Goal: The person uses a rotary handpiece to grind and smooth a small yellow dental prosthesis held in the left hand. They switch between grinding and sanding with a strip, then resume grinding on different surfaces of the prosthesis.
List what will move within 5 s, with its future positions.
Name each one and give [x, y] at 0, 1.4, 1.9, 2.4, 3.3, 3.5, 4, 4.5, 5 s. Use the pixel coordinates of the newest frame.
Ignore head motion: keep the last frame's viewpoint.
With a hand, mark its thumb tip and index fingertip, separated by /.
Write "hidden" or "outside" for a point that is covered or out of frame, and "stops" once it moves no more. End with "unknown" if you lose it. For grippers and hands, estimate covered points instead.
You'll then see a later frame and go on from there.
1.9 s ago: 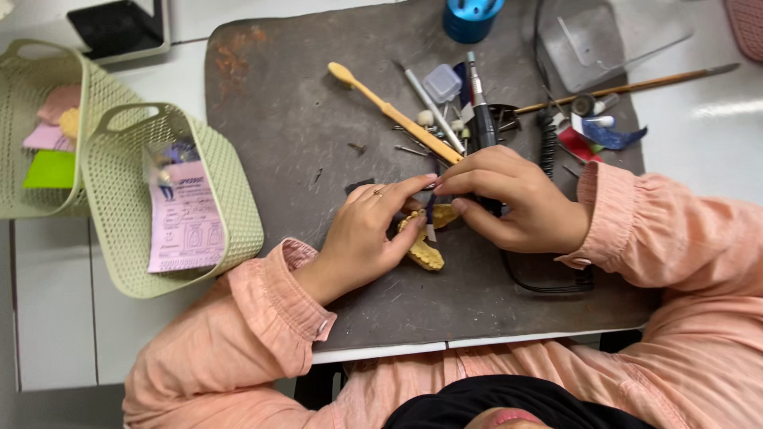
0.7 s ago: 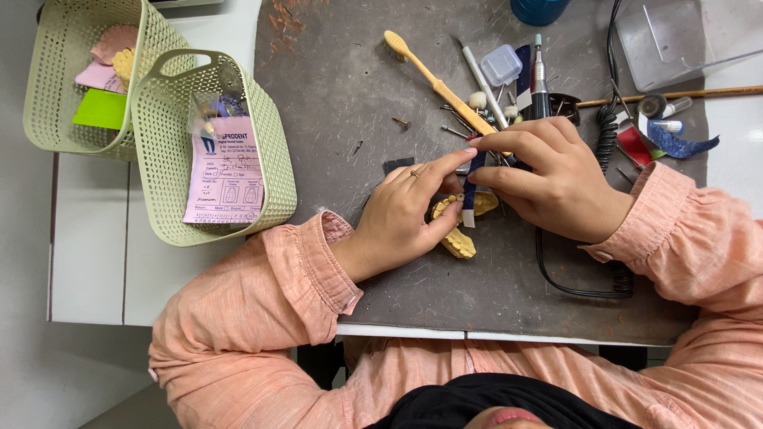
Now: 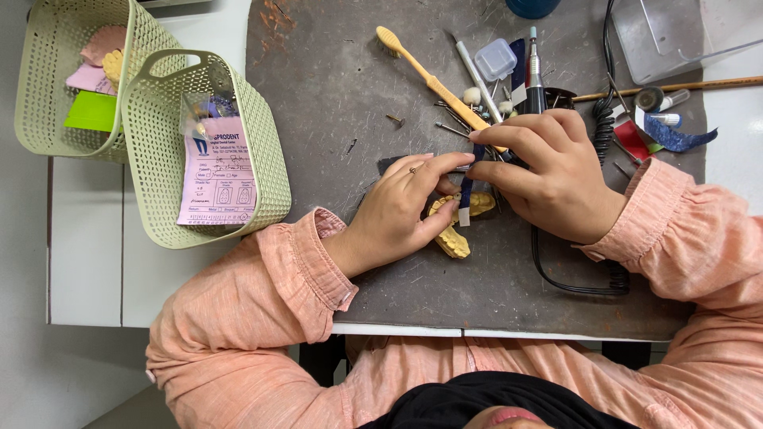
black and silver rotary handpiece: [535, 100] [535, 100] [535, 100] [535, 100] [535, 100] [535, 100] [535, 100] [535, 100] [528, 128]
blue strip with white and red ends: [467, 187] [500, 220] [522, 146] [546, 108] [522, 64] [539, 63] stops
small tooth-shaped dental crown: hidden [449, 190] [458, 187] [459, 190] [443, 169] [444, 171] [452, 169] [447, 179] [436, 177]
left hand: [453, 205]/[466, 155] [452, 195]/[462, 150] [451, 198]/[459, 153] [453, 199]/[457, 149] [443, 178]/[438, 139] [444, 180]/[438, 139] [451, 179]/[447, 140] [448, 188]/[444, 151] [436, 188]/[429, 152]
right hand: [493, 176]/[473, 169] [495, 219]/[478, 235] [531, 145]/[540, 143] [536, 127]/[541, 123] [555, 114]/[545, 68] [553, 140]/[539, 118] [513, 345]/[545, 348] [542, 298]/[576, 328] [541, 143]/[516, 127]

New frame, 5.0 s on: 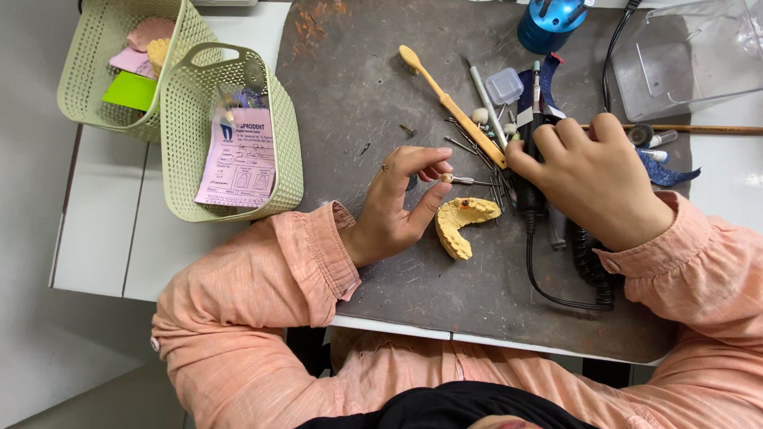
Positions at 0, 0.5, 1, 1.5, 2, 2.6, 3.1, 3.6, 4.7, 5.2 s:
black and silver rotary handpiece: [533, 141] [542, 144] [584, 162] [609, 202] [586, 227] [581, 232] stops
small tooth-shaped dental crown: [446, 178] [444, 182] [446, 183] [449, 184] [458, 190] stops
right hand: [543, 158]/[521, 141] [552, 142]/[543, 139] [547, 163]/[576, 130] [569, 193]/[560, 145] [519, 222]/[517, 192] [510, 225]/[509, 194] stops

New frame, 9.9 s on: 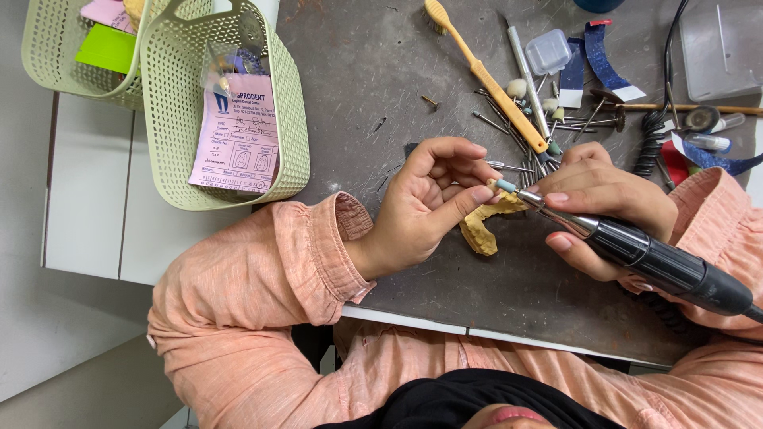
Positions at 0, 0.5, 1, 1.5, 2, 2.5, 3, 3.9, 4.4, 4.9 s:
black and silver rotary handpiece: [635, 250] [633, 253] [633, 256] [638, 246] [630, 257] [621, 268] stops
small tooth-shaped dental crown: [492, 184] [492, 186] [492, 185] [494, 187] [498, 198] [501, 206] stops
left hand: [480, 197]/[478, 154] [480, 199]/[478, 155] [480, 199]/[478, 156] [480, 199]/[479, 155] [487, 209]/[480, 155] stops
right hand: [554, 239]/[555, 199] [551, 241]/[553, 201] [552, 242]/[554, 201] [557, 234]/[565, 194] [551, 243]/[562, 201] [536, 251]/[548, 214] stops

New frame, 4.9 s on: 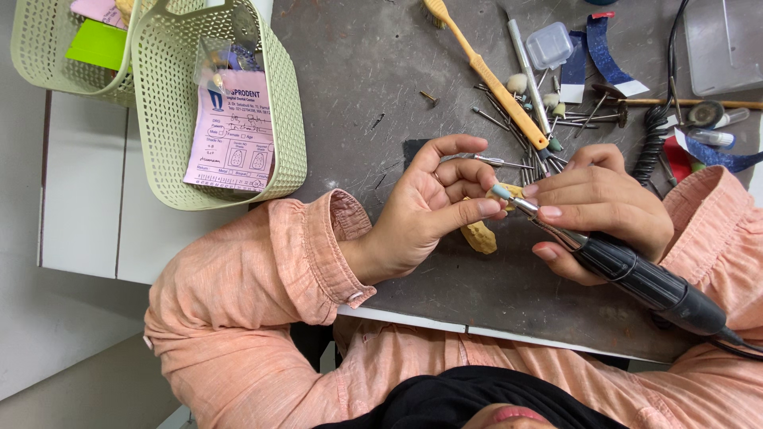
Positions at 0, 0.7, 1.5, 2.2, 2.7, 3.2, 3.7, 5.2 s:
black and silver rotary handpiece: [621, 265] [623, 263] [623, 259] [616, 265] [615, 265] [616, 265] [629, 245] [638, 212]
small tooth-shaped dental crown: [500, 200] [497, 197] [496, 194] [497, 197] [496, 197] [496, 197] [495, 193] [494, 185]
left hand: [485, 206]/[481, 146] [484, 200]/[480, 145] [483, 200]/[477, 144] [483, 201]/[477, 143] [482, 200]/[477, 145] [484, 202]/[477, 144] [482, 201]/[475, 144] [488, 195]/[510, 145]
right hand: [534, 245]/[547, 210] [538, 243]/[549, 208] [535, 236]/[549, 203] [532, 239]/[546, 207] [531, 243]/[546, 211] [530, 242]/[545, 209] [549, 224]/[564, 183] [556, 184]/[573, 141]

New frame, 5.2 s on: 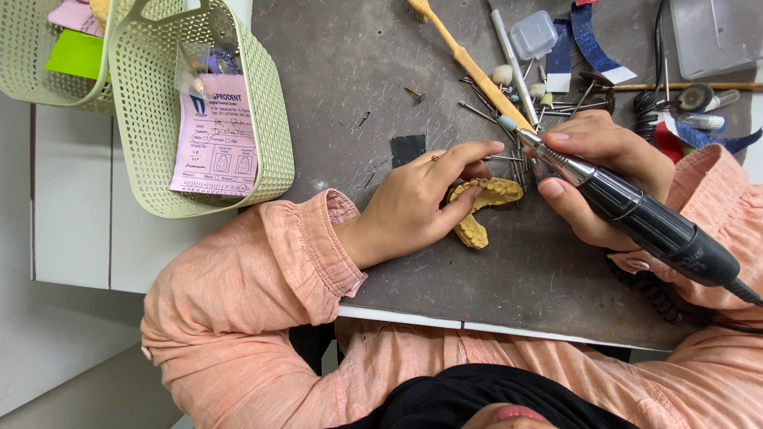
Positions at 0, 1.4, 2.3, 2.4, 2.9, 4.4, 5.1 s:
black and silver rotary handpiece: [626, 204] [612, 207] [605, 205] [607, 205] [612, 184] [592, 193] [592, 193]
left hand: [477, 193]/[495, 142] [480, 200]/[490, 136] [489, 200]/[493, 156] [489, 202]/[494, 169] [484, 187]/[491, 169] [479, 193]/[495, 157] [478, 190]/[495, 154]
right hand: [544, 179]/[557, 136] [540, 177]/[550, 151] [532, 177]/[538, 155] [533, 174]/[541, 154] [544, 163]/[549, 136] [665, 68]/[656, 51] [648, 82]/[663, 67]

